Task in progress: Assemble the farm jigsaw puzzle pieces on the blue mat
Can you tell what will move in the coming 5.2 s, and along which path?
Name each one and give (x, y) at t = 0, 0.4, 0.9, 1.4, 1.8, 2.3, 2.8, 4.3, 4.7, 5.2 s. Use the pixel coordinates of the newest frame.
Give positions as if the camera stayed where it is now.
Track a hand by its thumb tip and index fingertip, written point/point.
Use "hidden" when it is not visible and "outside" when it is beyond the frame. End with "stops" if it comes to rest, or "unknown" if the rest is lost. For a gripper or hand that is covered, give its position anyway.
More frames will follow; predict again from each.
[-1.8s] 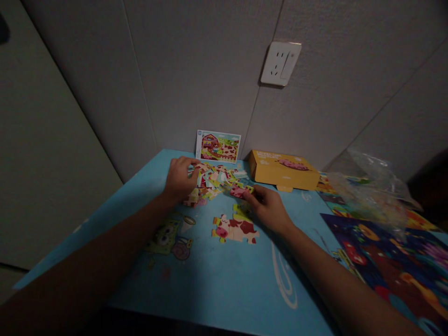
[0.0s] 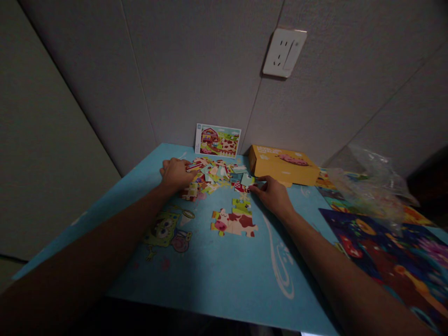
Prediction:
red and cream puzzle piece: (194, 168) (195, 156) (231, 182) (242, 184) (240, 185) hidden hidden hidden hidden hidden
orange and green puzzle piece: hidden hidden hidden (195, 169) (193, 170) (233, 188) (243, 182) hidden hidden hidden
green spotted puzzle piece: hidden hidden hidden hidden hidden hidden (195, 170) (235, 177) (242, 182) (242, 183)
left hand: (197, 171)/(190, 165) (192, 160)/(192, 156) (219, 180)/(220, 177) (199, 171)/(190, 165) (193, 166)/(189, 158) (224, 185)/(227, 182) (198, 174)/(191, 167) (214, 176)/(217, 172) (197, 176)/(192, 170) (200, 176)/(191, 171)
right hand: (251, 186)/(257, 181) (248, 183)/(248, 179) (239, 189)/(239, 196) (252, 183)/(253, 189) (250, 183)/(250, 188) (235, 193)/(239, 200) (249, 181)/(254, 195) (242, 185)/(242, 193) (246, 183)/(249, 193) (246, 183)/(248, 193)

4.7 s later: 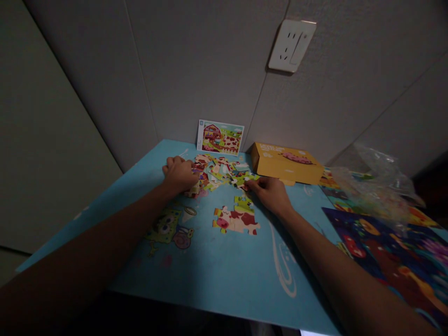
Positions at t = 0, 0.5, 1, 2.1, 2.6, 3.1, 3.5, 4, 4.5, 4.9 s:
purple and red puzzle piece: (199, 169) (198, 171) (211, 161) (245, 175) (241, 174) stops
left hand: (199, 173)/(193, 167) (202, 174)/(193, 168) (211, 166)/(211, 157) (207, 177)/(199, 168) (213, 184)/(200, 170) (217, 191)/(202, 175) (216, 188)/(202, 173) (216, 188)/(202, 177) (214, 188)/(203, 180) (211, 187)/(203, 180)
right hand: (248, 181)/(251, 191) (248, 181)/(251, 191) (239, 185)/(239, 184) (250, 178)/(251, 188) stops

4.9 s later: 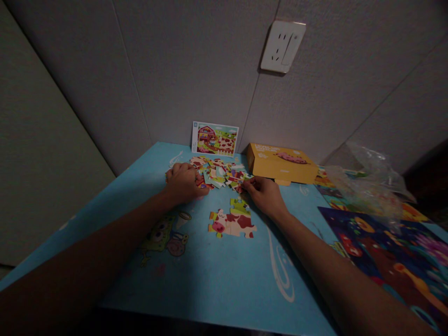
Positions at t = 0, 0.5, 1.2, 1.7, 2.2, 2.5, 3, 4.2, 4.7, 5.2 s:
red barn puzzle piece: (200, 181) (195, 170) (239, 178) (240, 179) (238, 179) (238, 179) (238, 179) hidden hidden hidden
yellow and cream puzzle piece: hidden hidden hidden (202, 186) (201, 181) (195, 172) (222, 193) (240, 181) (239, 179) hidden
brown and lime puzzle piece: hidden hidden hidden hidden hidden hidden hidden hidden (184, 176) (230, 188)
left hand: (206, 190)/(198, 183) (195, 172)/(194, 162) (199, 170)/(206, 165) (208, 192)/(200, 178) (204, 186)/(197, 177) (189, 167)/(189, 161) (219, 184)/(217, 184) (192, 177)/(173, 169) (187, 175)/(176, 166) (224, 183)/(230, 180)
right hand: (245, 183)/(245, 189) (246, 182)/(245, 188) (244, 181)/(244, 189) (249, 176)/(251, 191) (248, 177)/(249, 189) (245, 179)/(244, 188) (228, 195)/(236, 206) (249, 178)/(249, 190) (250, 179)/(250, 190) (225, 198)/(229, 205)

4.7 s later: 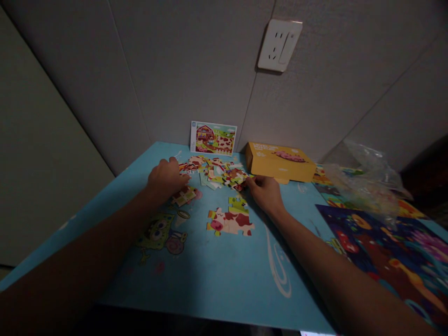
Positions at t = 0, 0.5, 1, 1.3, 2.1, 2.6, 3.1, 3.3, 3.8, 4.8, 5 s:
brown and lime puzzle piece: (183, 175) (228, 186) (229, 184) (228, 181) (227, 181) (228, 177) (237, 174) (237, 173) (237, 173) hidden hidden
red and white striped puzzle piece: (186, 168) (186, 168) (186, 168) (186, 168) (186, 168) (186, 168) (184, 166) (184, 166) (187, 157) (239, 173) (241, 177)
left hand: (186, 174)/(175, 166) (223, 182)/(229, 179) (221, 196)/(225, 174) (224, 193)/(223, 173) (223, 194)/(221, 174) (222, 188)/(219, 169) (188, 167)/(176, 163) (189, 168)/(179, 164) (192, 160)/(194, 149) (188, 156)/(189, 155) (194, 175)/(181, 169)
right hand: (248, 178)/(248, 189) (224, 197)/(228, 204) (234, 183)/(238, 193) (234, 181)/(240, 196) (231, 188)/(232, 194) (234, 184)/(237, 195) (244, 175)/(245, 189) (243, 175)/(243, 188) (235, 182)/(233, 188) (246, 174)/(243, 184) (246, 173)/(249, 188)

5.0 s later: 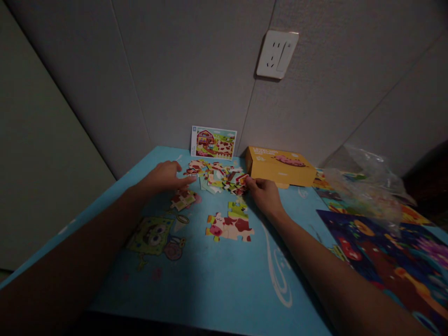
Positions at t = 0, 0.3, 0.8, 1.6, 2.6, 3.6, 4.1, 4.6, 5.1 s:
cream, green and brown puzzle piece: hidden (184, 181) (186, 177) (230, 180) (241, 181) stops
cow-patterned puzzle piece with yellow corner: hidden hidden hidden hidden (214, 195) (230, 187) (232, 192) (249, 217) (261, 228)
left hand: (193, 179)/(181, 173) (192, 187)/(180, 180) (192, 175)/(184, 173) (218, 184)/(211, 185) (223, 185)/(218, 183) (223, 197)/(221, 195) (224, 207)/(221, 201) (217, 244)/(225, 221) (216, 245)/(218, 222)
right hand: (245, 177)/(248, 193) (242, 178)/(241, 191) (237, 181)/(238, 194) (232, 185)/(239, 198) (218, 203)/(226, 211) (236, 185)/(238, 195) (236, 185)/(241, 196) (249, 211)/(257, 216) (259, 222)/(270, 228)

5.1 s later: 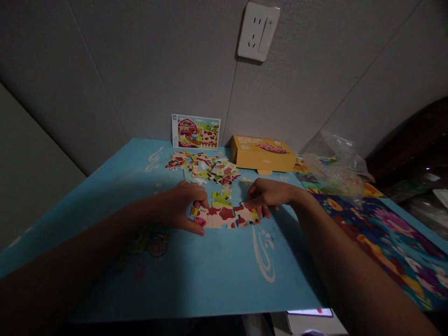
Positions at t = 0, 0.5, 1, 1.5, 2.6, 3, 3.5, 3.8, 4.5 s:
cow-patterned puzzle piece with yellow corner: (246, 215) (240, 222) (239, 224) (239, 224) (238, 225) (235, 174) (227, 173) hidden hidden
cow-patterned puzzle piece: (177, 160) (177, 160) (177, 160) (177, 160) (177, 160) (177, 160) (177, 161) (174, 161) (213, 185)
left hand: (203, 236)/(204, 213) (207, 228)/(210, 215) (201, 222)/(224, 222) (202, 223)/(227, 221) (202, 222)/(222, 216) (190, 169)/(193, 172) (183, 167)/(183, 164) (179, 164)/(176, 154) (204, 184)/(208, 179)
right hand: (244, 209)/(255, 213) (238, 218)/(252, 218) (236, 219)/(250, 217) (234, 226)/(253, 220) (241, 229)/(234, 216) (240, 170)/(245, 169) (235, 175)/(236, 171) (232, 177)/(231, 177) (219, 188)/(224, 202)

